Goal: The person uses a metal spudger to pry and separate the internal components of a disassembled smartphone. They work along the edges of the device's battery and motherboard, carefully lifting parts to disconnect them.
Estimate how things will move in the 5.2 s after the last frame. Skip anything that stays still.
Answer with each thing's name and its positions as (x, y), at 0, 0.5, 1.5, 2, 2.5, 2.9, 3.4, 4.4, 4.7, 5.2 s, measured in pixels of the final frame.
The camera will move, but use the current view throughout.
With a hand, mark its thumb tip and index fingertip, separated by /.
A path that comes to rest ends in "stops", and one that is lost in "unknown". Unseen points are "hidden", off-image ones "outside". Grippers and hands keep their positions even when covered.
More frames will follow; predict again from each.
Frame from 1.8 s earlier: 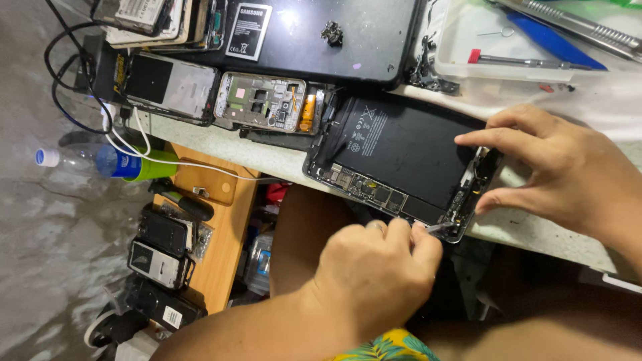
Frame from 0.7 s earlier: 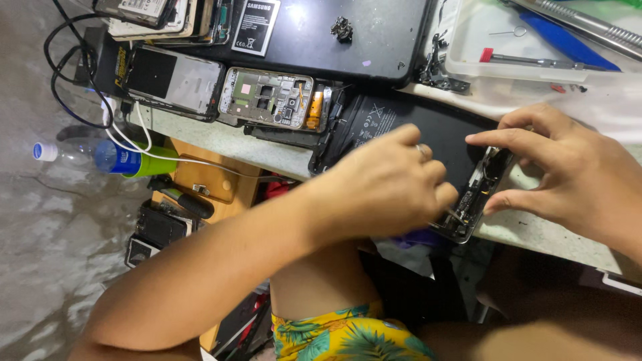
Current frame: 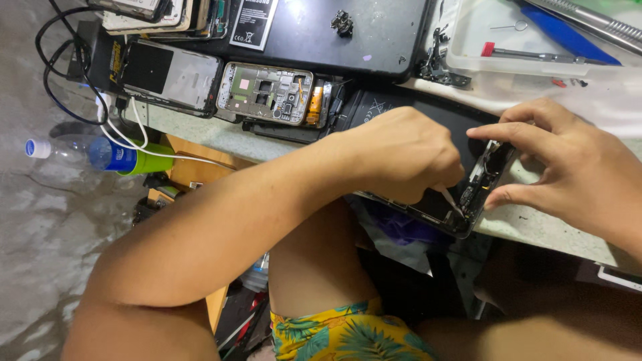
metal tweezers used as a spudger: (447, 197) (444, 210) (451, 201) (449, 210) (400, 222) (399, 226) (402, 225) (432, 214) (454, 210) (462, 215)
left hand: (423, 182)/(423, 182) (417, 215)/(418, 205) (432, 188)/(426, 185) (425, 201)/(425, 199) (400, 227)/(395, 202) (394, 218)/(404, 200) (397, 216)/(405, 197) (401, 231)/(415, 218) (431, 227)/(429, 219) (438, 224)/(431, 223)
right hand: (488, 205)/(477, 133) (488, 204)/(477, 133) (491, 205)/(480, 133) (490, 203)/(481, 130) (499, 218)/(476, 172) (483, 233)/(459, 219) (488, 237)/(457, 217) (471, 232)/(481, 207) (476, 232)/(486, 209) (475, 238)/(487, 214)

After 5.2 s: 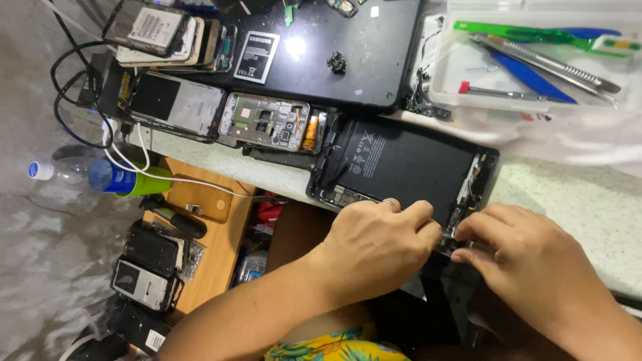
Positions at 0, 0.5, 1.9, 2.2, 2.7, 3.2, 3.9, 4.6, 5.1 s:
metal tweezers used as a spudger: (444, 237) (440, 233) (407, 233) (407, 236) (426, 141) (411, 129) (422, 128) (408, 132) (434, 149)
small black component: (450, 242) (454, 239) hidden (537, 166) (456, 141) (451, 139) (452, 144) (444, 145) (451, 145)
left hand: (423, 245)/(417, 244) (408, 238)/(416, 233) (401, 236)/(396, 228) (403, 239)/(397, 228) (451, 153)/(451, 151) (439, 147)/(440, 140) (440, 143)/(444, 140) (434, 141)/(427, 146) (441, 149)/(438, 142)
right hand: (459, 260)/(469, 238) (460, 260)/(473, 242) (457, 261)/(458, 243) (548, 171)/(542, 162) (468, 148)/(478, 119) (463, 151)/(461, 131) (464, 152)/(457, 135) (462, 149)/(460, 120) (463, 151)/(464, 114)

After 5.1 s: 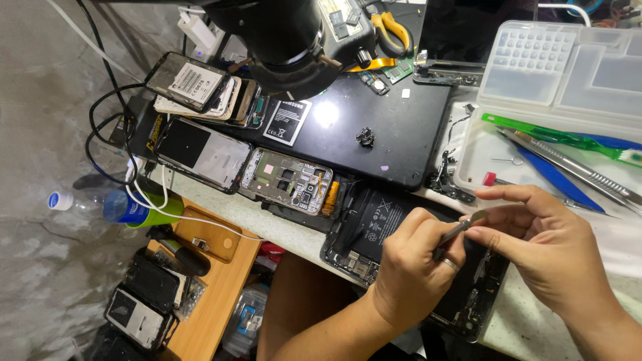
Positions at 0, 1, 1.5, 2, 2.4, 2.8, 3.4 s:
metal tweezers used as a spudger: (453, 233) (434, 219) (430, 210) (456, 209) (461, 223) (437, 220) (449, 206)
small black component: (465, 223) (467, 222) (478, 227) hidden hidden hidden hidden
left hand: (460, 234)/(457, 227) (450, 224)/(449, 220) (450, 221)/(444, 201) (461, 224)/(458, 211) (457, 240)/(461, 229) (444, 221)/(449, 208) (450, 224)/(456, 198)
right hand: (478, 232)/(480, 196) (484, 225)/(503, 185) (498, 236)/(501, 205) outside outside (574, 140)/(594, 150) (499, 317)/(469, 273)

